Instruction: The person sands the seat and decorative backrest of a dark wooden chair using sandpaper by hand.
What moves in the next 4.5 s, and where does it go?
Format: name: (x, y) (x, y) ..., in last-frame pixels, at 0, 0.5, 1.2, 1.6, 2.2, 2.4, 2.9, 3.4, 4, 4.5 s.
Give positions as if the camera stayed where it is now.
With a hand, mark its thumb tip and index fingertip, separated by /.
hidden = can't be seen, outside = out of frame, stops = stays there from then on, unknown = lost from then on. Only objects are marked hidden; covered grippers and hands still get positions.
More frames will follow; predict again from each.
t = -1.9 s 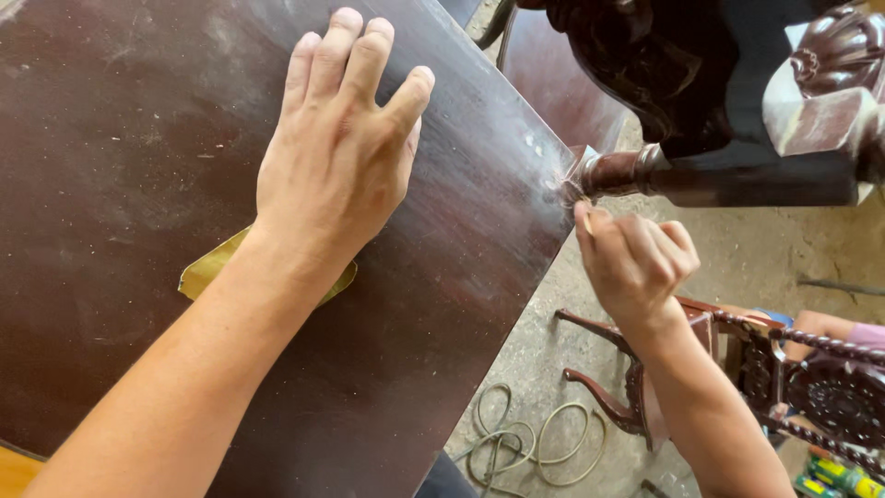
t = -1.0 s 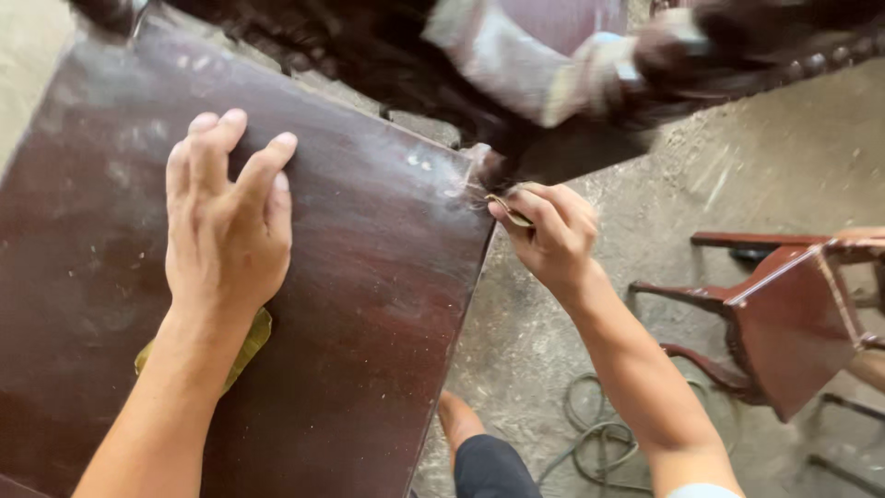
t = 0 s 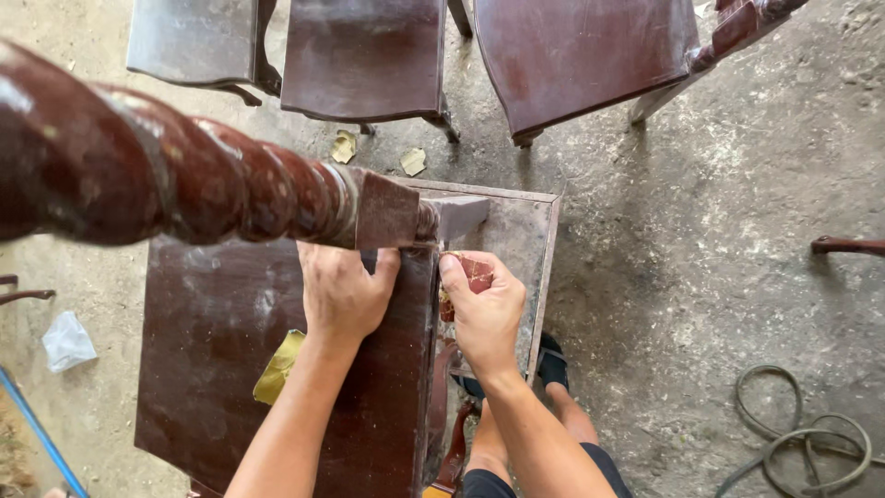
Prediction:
worn red and yellow sandpaper piece: (467, 281) (461, 285) (492, 260) (478, 256) (480, 254) (472, 255) (495, 287) (471, 265) (470, 268) (451, 264)
left hand: (392, 244)/(386, 222) (402, 244)/(371, 212) (386, 237)/(378, 219) (391, 239)/(380, 208) (396, 232)/(382, 201) (396, 234)/(379, 203) (393, 236)/(381, 201) (393, 231)/(377, 201) (393, 234)/(371, 201) (385, 239)/(366, 207)
right hand: (448, 256)/(446, 258) (445, 256)/(444, 260) (483, 272)/(483, 259) (465, 255)/(466, 237) (461, 255)/(465, 238) (464, 259)/(459, 242) (464, 269)/(459, 253) (453, 262)/(453, 246) (453, 265)/(450, 246) (446, 265)/(450, 247)

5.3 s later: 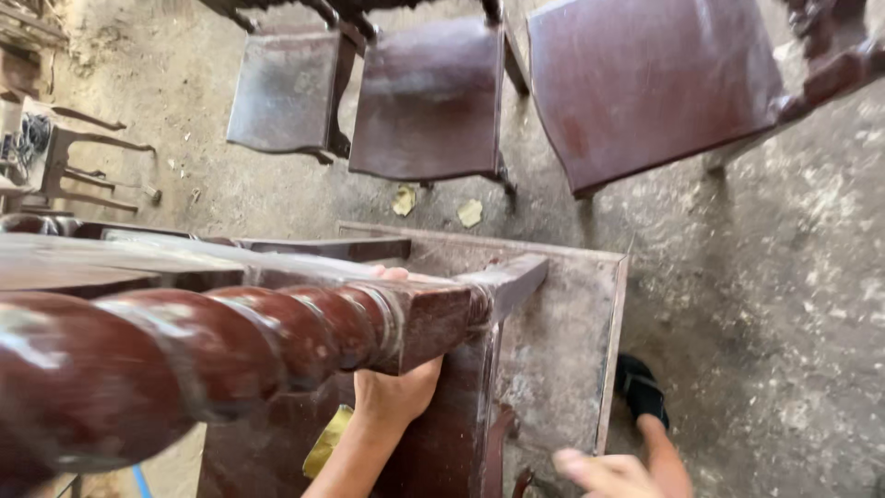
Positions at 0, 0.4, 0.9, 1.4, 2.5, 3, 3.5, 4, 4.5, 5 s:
yellow sandpaper sheet: (328, 441) (328, 441) (328, 441) (328, 441) (260, 420) (289, 402) (289, 321) (275, 251) (303, 340) outside
worn red and yellow sandpaper piece: (599, 417) (633, 446) outside outside (223, 466) (237, 446) (216, 388) (174, 316) (111, 208) (149, 200)
left hand: (445, 326)/(413, 285) (428, 288)/(412, 270) outside outside (228, 426)/(249, 399) (242, 397)/(255, 394) (223, 350)/(234, 327) (157, 264)/(150, 204) (100, 149)/(76, 111) (145, 126)/(109, 103)
right hand: (589, 412)/(582, 382) (645, 460)/(633, 436) outside/(642, 497) outside (286, 431)/(296, 407) (319, 403)/(329, 375) (274, 328)/(299, 292) (271, 292)/(277, 266) (311, 377)/(308, 355) outside

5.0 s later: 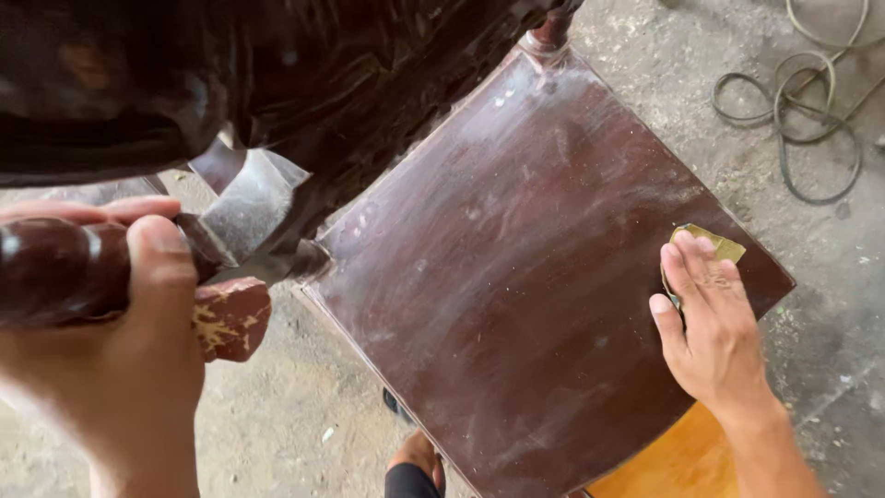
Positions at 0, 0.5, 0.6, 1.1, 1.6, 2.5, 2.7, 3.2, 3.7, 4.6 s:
yellow sandpaper sheet: (702, 257) (475, 350) (611, 283) (491, 482) outside (790, 390) outside outside outside (536, 468)
worn red and yellow sandpaper piece: (230, 318) (171, 380) (182, 384) (452, 348) (481, 328) (460, 351) (461, 347) (464, 330) (448, 288) (446, 327)
left hand: (161, 230)/(106, 226) (109, 284)/outside (136, 296)/(2, 286) (485, 300)/(462, 298) (517, 270)/(497, 265) (501, 285)/(484, 275) (499, 282)/(483, 275) (501, 266)/(492, 264) (470, 244)/(471, 242) (474, 272)/(456, 260)
right hand: (664, 297)/(675, 248) (477, 362)/(465, 332) (525, 324)/(522, 295) (490, 487)/(504, 456) outside/(563, 482) (787, 432)/(772, 357) outside/(708, 447) outside outside (556, 476)/(557, 443)

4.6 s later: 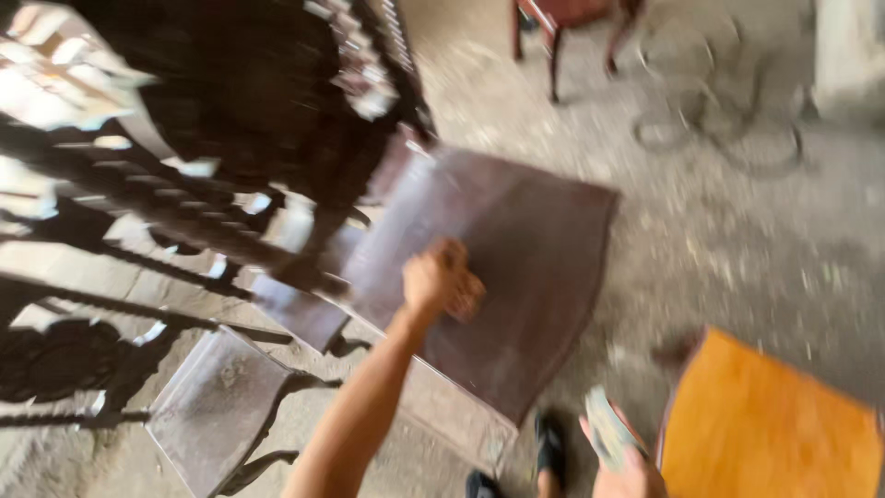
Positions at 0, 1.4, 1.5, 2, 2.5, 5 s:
dark carved wooden chair: (394, 235) (394, 235) (394, 235) (394, 235) (394, 235) (364, 323)
yellow sandpaper sheet: (608, 426) (502, 428) (494, 460) outside (779, 446) hidden
worn red and yellow sandpaper piece: (465, 293) (448, 447) (435, 457) outside (746, 422) outside
left hand: (463, 250)/(455, 252) (410, 439)/(416, 423) (404, 448)/(411, 436) (448, 478)/(448, 470) (523, 417)/(512, 396) (457, 483)/(449, 425)
right hand: (627, 426)/(620, 402) (495, 426)/(486, 401) (473, 446)/(472, 419) outside/(464, 496) (753, 426)/(742, 423) unknown

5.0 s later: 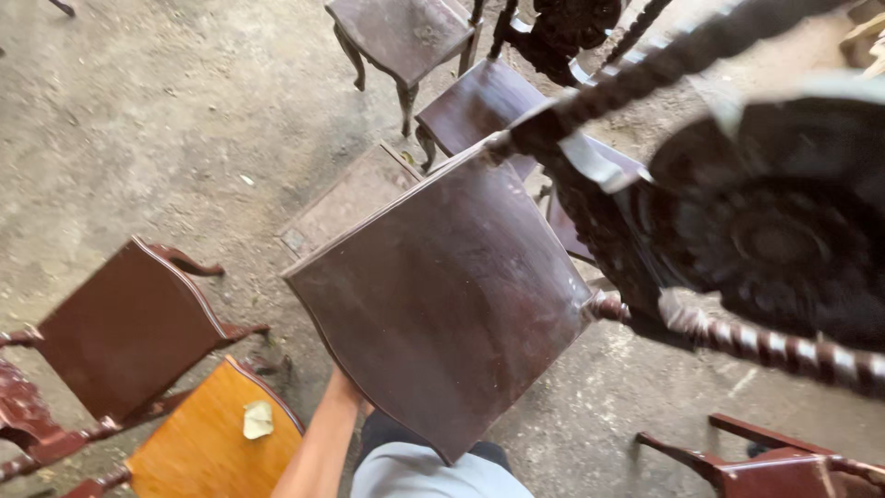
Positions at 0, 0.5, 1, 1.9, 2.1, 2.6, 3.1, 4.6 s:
dark carved wooden chair: (532, 249) (578, 379) (492, 380) (600, 392) (607, 431) stops
left hand: (354, 300)/(404, 304) (403, 323)/(440, 343) (418, 298)/(418, 314) (538, 417)/(517, 367) (561, 472)/(559, 411) (538, 496)/(532, 408) (542, 493)/(540, 405) (545, 497)/(538, 409)

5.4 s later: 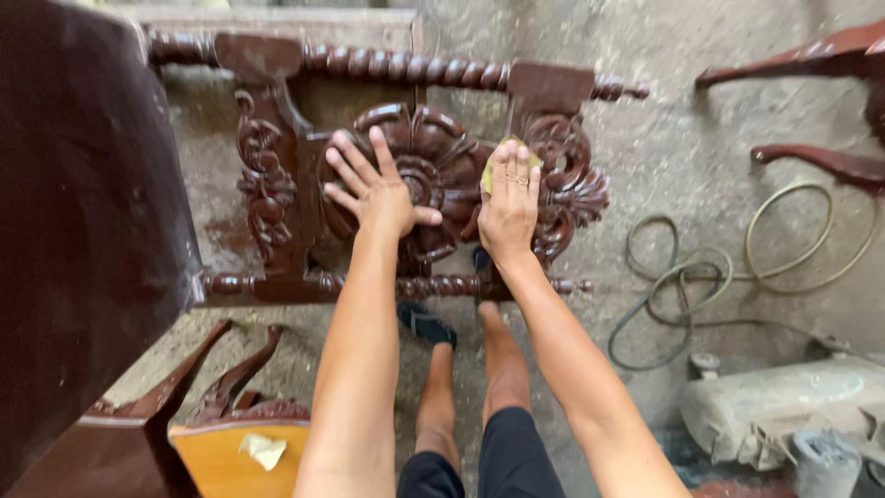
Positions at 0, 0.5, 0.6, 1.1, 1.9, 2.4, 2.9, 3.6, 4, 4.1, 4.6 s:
yellow sandpaper sheet: (509, 173) (500, 242) (504, 189) (507, 223) (492, 259) (499, 327) (519, 366) (589, 292) (624, 102) (590, 112) (511, 100)
left hand: (442, 219)/(364, 134) (442, 217)/(364, 130) (442, 226)/(365, 141) (448, 209)/(367, 125) (434, 226)/(362, 137) (441, 234)/(364, 153) (441, 242)/(362, 168) (438, 233)/(359, 153) (436, 237)/(356, 155) (438, 241)/(361, 157) (443, 242)/(376, 154)
right hand: (491, 205)/(501, 173) (491, 228)/(495, 195) (497, 206)/(502, 172) (505, 212)/(507, 176) (487, 257)/(485, 229) (503, 323)/(494, 304) (524, 346)/(519, 326) (605, 292)/(579, 267) (605, 145)/(592, 110) (563, 168)/(559, 126) (524, 140)/(515, 104)

